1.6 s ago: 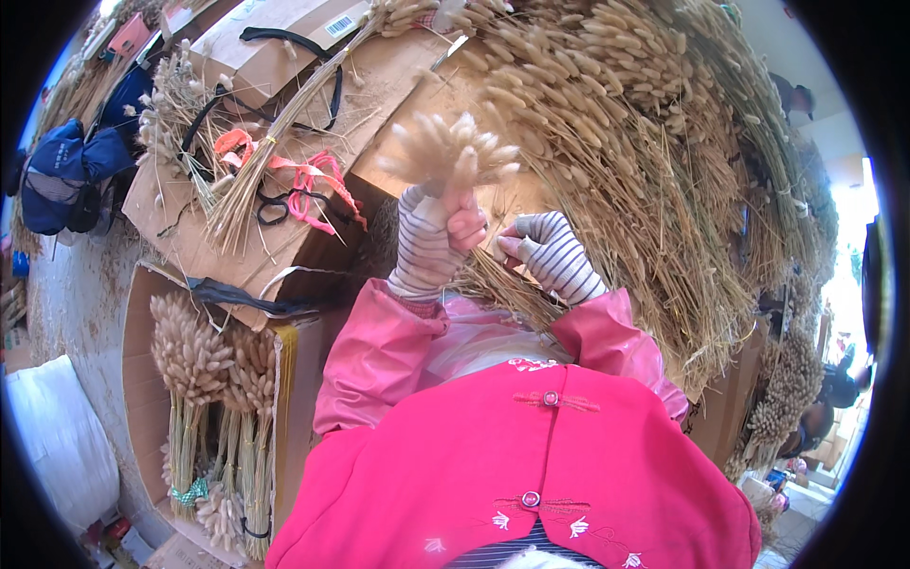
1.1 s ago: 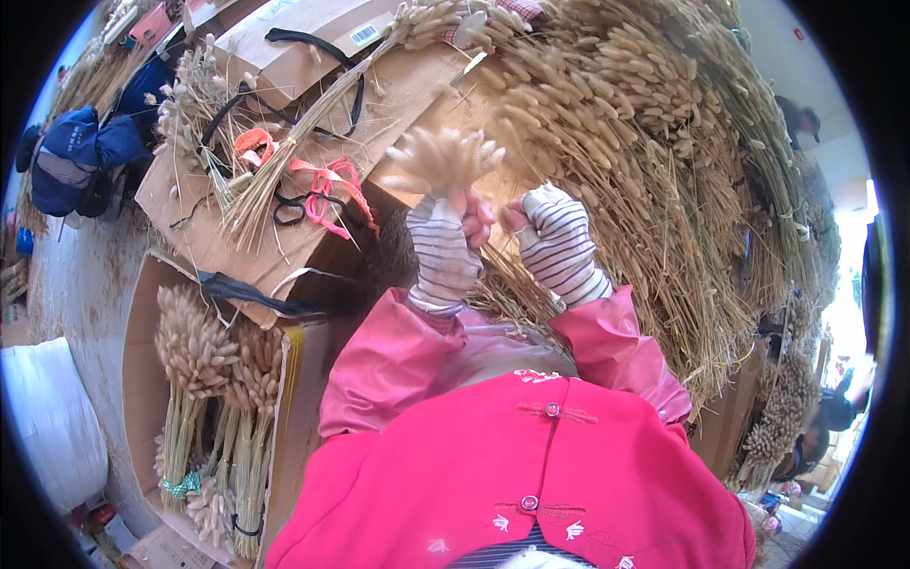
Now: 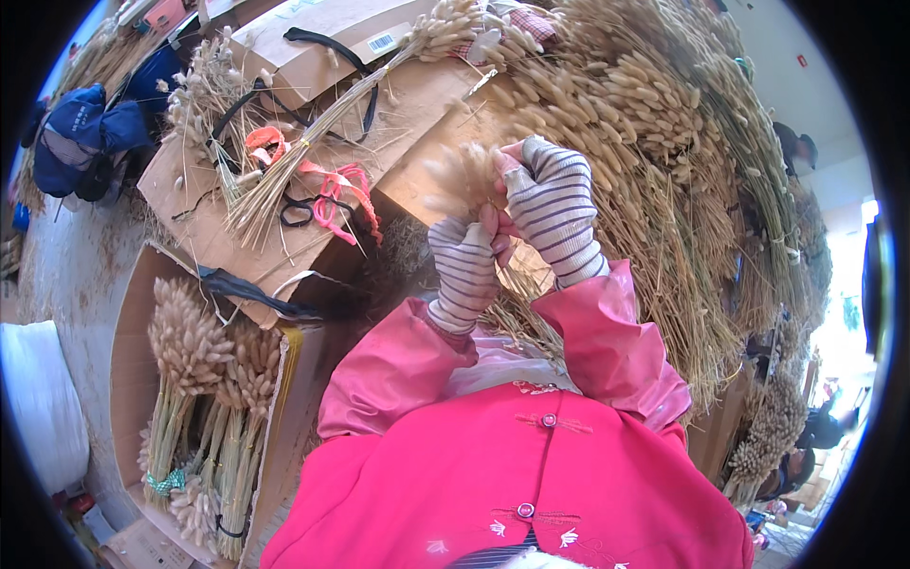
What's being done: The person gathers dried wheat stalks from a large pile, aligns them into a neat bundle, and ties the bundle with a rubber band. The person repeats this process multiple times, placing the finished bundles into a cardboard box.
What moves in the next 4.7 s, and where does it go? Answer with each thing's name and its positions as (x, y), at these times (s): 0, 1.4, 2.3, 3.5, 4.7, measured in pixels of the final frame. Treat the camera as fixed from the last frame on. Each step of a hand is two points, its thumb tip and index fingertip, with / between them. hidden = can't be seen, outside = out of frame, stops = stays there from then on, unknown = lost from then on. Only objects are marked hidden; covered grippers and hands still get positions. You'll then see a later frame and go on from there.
bundle of dried fluffy-headed stalks: (469, 196) (440, 224) (449, 219) (456, 211) (455, 212)
left hand: (495, 208)/(499, 221) (442, 213)/(453, 221) (454, 213)/(463, 223) (464, 214)/(473, 219) (458, 219)/(459, 229)
right hand: (500, 159)/(497, 168) (583, 292)/(587, 286) (555, 238)/(558, 245) (495, 255)/(491, 265) (528, 259)/(528, 272)

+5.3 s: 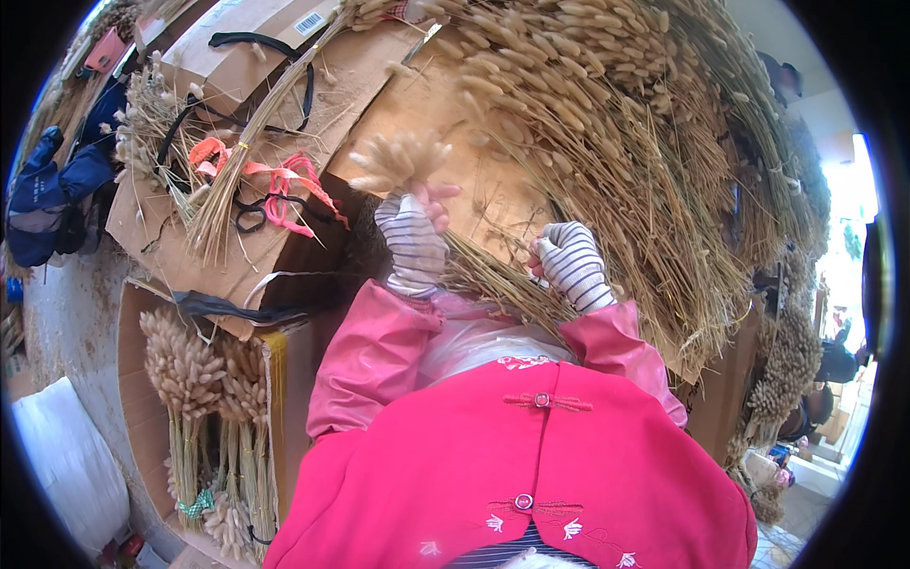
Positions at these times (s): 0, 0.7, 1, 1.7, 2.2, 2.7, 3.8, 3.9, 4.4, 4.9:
bundle of dried fluffy-headed stalks: (409, 182) (395, 192) (391, 195) (401, 191) (418, 171) (447, 156) (454, 176) (451, 174) (410, 183) (410, 186)
left hand: (421, 187)/(434, 188) (403, 188)/(413, 196) (401, 195)/(407, 199) (412, 196)/(414, 204) (430, 193)/(435, 189) (456, 171)/(476, 185) (467, 195)/(479, 197) (473, 196)/(481, 196) (421, 191)/(429, 200) (416, 186)/(429, 196)
right hand: (536, 239)/(535, 253) (535, 237)/(544, 232) (556, 218)/(567, 211) (587, 215)/(598, 188) (491, 196)/(496, 191) (465, 155)/(477, 161) (468, 151)/(479, 146) (476, 143)/(486, 134) (534, 198)/(549, 186) (569, 224)/(580, 222)

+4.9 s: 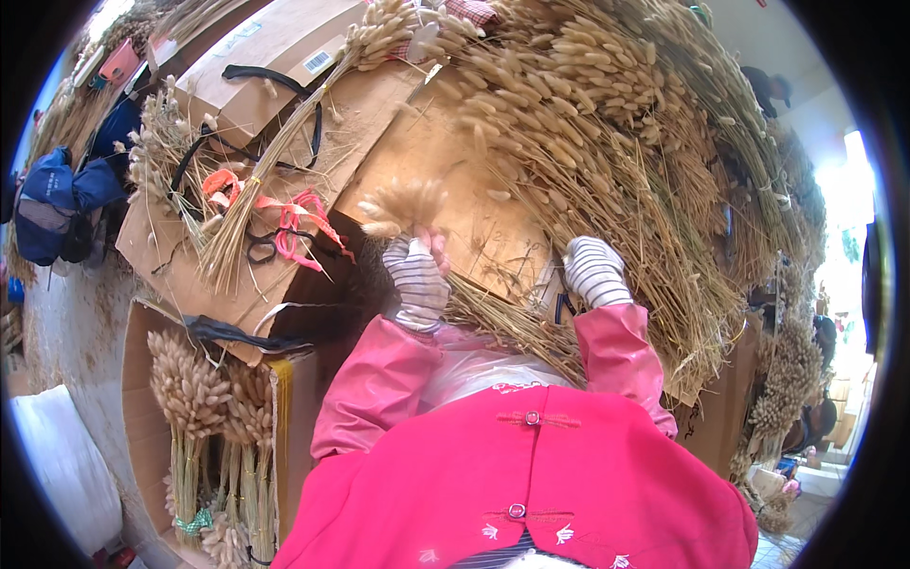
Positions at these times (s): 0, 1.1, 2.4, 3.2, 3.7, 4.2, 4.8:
small handful of loose dried stalks: hidden hidden hidden (570, 263) (530, 207) (541, 213) (509, 203)
right hand: (564, 257)/(575, 255) (578, 207)/(577, 212) (471, 256)/(474, 255) (568, 277)/(580, 280) (535, 221)/(537, 230) (551, 229)/(548, 243) (504, 212)/(510, 200)

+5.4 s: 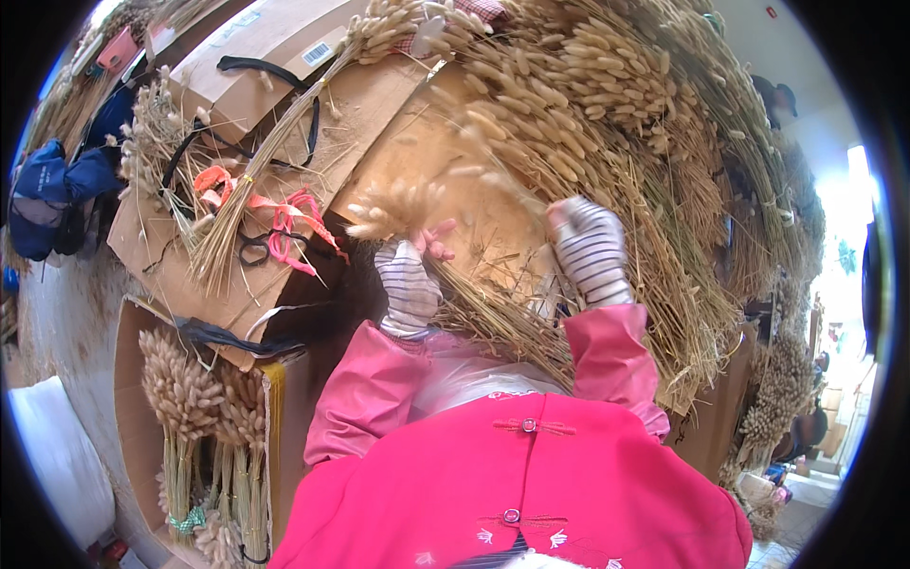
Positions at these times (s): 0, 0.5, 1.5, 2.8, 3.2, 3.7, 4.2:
small handful of loose dried stalks: (537, 206) (530, 213) (483, 232) (459, 241) (496, 244) hidden hidden
left hand: (419, 228)/(426, 236) (421, 227)/(427, 237) (417, 225)/(426, 233) (425, 220)/(441, 241) (414, 221)/(424, 233) (403, 216)/(414, 240) (390, 224)/(410, 246)
right hand: (559, 219)/(559, 218) (543, 245)/(549, 251) (493, 243)/(505, 256) (442, 268)/(451, 266) (494, 249)/(497, 257) (601, 226)/(614, 205) (530, 330)/(533, 345)

